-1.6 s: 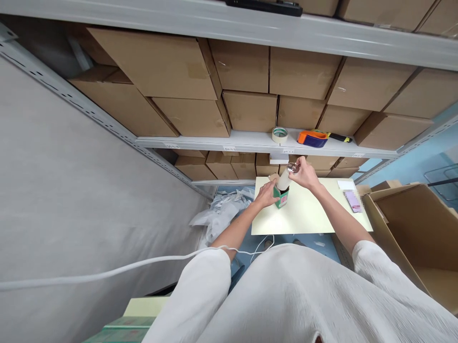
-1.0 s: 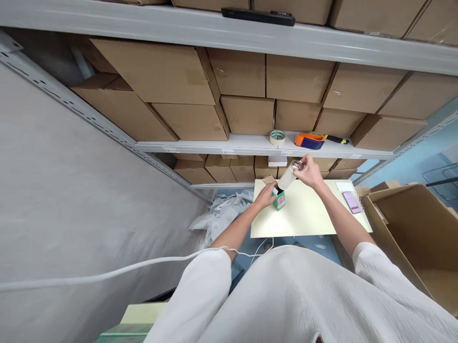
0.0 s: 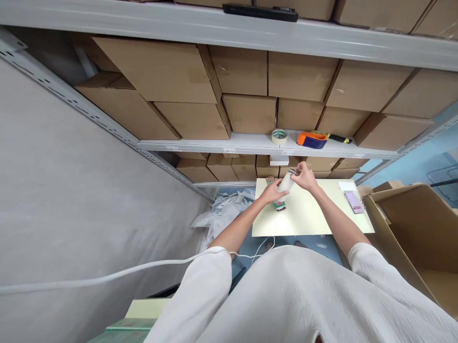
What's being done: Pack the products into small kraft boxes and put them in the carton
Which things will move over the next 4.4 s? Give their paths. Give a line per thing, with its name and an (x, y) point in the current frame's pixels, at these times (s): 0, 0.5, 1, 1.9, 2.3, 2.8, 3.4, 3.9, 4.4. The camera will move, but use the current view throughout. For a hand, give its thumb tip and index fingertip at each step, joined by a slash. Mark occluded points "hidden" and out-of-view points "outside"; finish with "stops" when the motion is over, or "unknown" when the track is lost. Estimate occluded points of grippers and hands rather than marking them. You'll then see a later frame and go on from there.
left hand: (288, 192)/(286, 180) (288, 188)/(286, 182) (290, 193)/(285, 182) (290, 193)/(286, 182) (290, 191)/(287, 183) (287, 189)/(285, 183) (281, 175)/(281, 184) (286, 188)/(281, 183) (282, 198)/(282, 185)
right hand: (292, 176)/(299, 170) (289, 176)/(293, 170) (287, 177)/(292, 166) (285, 176)/(287, 175) (285, 175)/(287, 176) (284, 175)/(285, 177) (283, 177)/(286, 186) (283, 183)/(285, 179) (281, 194)/(280, 174)

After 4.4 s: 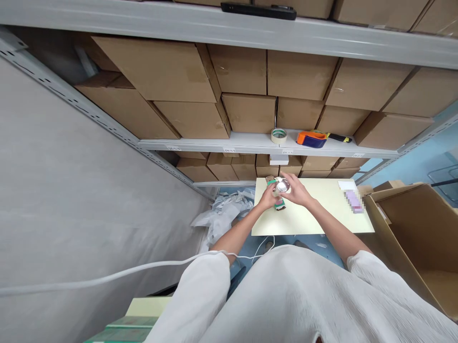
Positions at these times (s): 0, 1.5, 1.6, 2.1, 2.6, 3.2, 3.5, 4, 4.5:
small green and pink product box: (278, 202) (274, 192) (274, 191) (273, 192) (271, 194) (270, 196) (271, 197) (272, 198) (274, 199)
left hand: (282, 197)/(282, 184) (273, 191)/(270, 181) (273, 191)/(271, 181) (272, 192)/(270, 183) (267, 193)/(267, 187) (270, 193)/(268, 194) (267, 192)/(267, 188) (265, 195)/(269, 187) (275, 203)/(273, 193)
right hand: (280, 193)/(279, 173) (287, 189)/(288, 180) (287, 189)/(289, 180) (285, 185)/(286, 175) (272, 189)/(266, 180) (276, 189)/(273, 189) (278, 190)/(275, 189) (282, 192)/(278, 188) (286, 190)/(284, 188)

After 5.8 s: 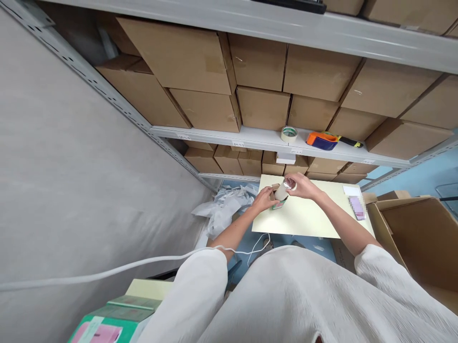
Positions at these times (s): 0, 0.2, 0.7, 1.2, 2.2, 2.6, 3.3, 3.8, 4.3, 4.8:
small green and pink product box: (278, 200) (277, 202) (277, 201) (278, 198) (278, 199) (279, 198) (279, 198) (275, 186) (270, 178) (271, 177)
left hand: (278, 202)/(277, 190) (278, 202)/(276, 190) (278, 201)/(276, 191) (274, 200)/(270, 187) (276, 200)/(276, 194) (276, 200)/(277, 194) (275, 204)/(278, 195) (270, 192)/(274, 182) (266, 188)/(268, 176) (266, 185)/(269, 175)
right hand: (288, 190)/(284, 180) (281, 198)/(276, 188) (277, 201)/(278, 193) (289, 190)/(287, 186) (284, 198)/(282, 193) (285, 199)/(281, 195) (284, 203)/(281, 197) (279, 189)/(277, 184) (274, 181)/(272, 175) (279, 180)/(278, 175)

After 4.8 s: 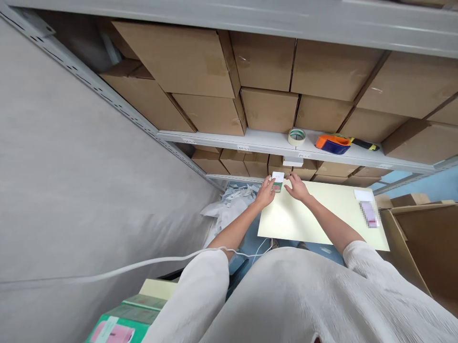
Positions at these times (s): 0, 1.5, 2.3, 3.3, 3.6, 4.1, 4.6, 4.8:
orange and blue tape dispenser: (333, 144) (352, 188) hidden (368, 226) stops
left hand: (273, 190)/(276, 179) (322, 212)/(327, 205) (331, 229)/(337, 224) (326, 228)/(331, 222) (315, 234)/(318, 224) (306, 294)/(302, 280) outside outside
right hand: (286, 185)/(285, 180) (352, 199)/(351, 191) unknown

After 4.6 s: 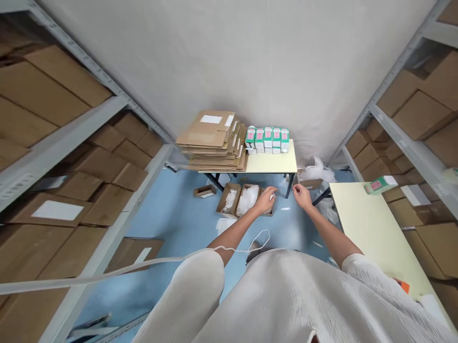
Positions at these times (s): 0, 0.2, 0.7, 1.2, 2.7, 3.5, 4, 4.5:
kraft box with white labels: (208, 129) (208, 129) (208, 129) (208, 129) (219, 127) (323, 189) (360, 220) (372, 216)
left hand: (273, 197)/(279, 191) (250, 193)/(256, 186) (221, 181)/(226, 173) (202, 164)/(204, 155) (200, 138)/(211, 132) (307, 194)/(319, 197) (344, 218)/(357, 227) (352, 215)/(363, 222)
right hand: (294, 189)/(292, 190) (272, 184)/(270, 185) (239, 170)/(237, 171) (213, 153)/(211, 150) (216, 140)/(210, 132) (319, 209)/(319, 198) (356, 239)/(358, 227) (358, 227)/(361, 223)

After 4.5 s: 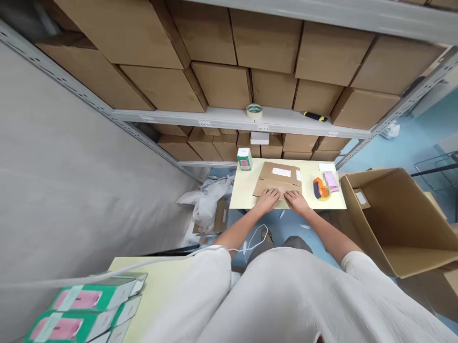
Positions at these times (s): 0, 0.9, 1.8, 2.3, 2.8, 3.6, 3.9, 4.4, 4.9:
kraft box with white labels: (278, 183) (275, 184) (280, 183) (279, 184) (280, 185) (282, 171) (280, 171) (276, 174) (276, 177)
left hand: (275, 201)/(282, 193) (271, 201)/(275, 191) (271, 194)/(275, 184) (267, 187)/(267, 179) (265, 185)/(260, 177) (262, 162)/(253, 157) unknown
right hand: (287, 201)/(283, 194) (282, 188)/(281, 181) (281, 194)/(284, 194) (291, 187)/(292, 181) (291, 181)/(297, 174) (301, 167)/(308, 162) (305, 161)/(299, 164) (295, 169)/(296, 166) (294, 173)/(292, 164)

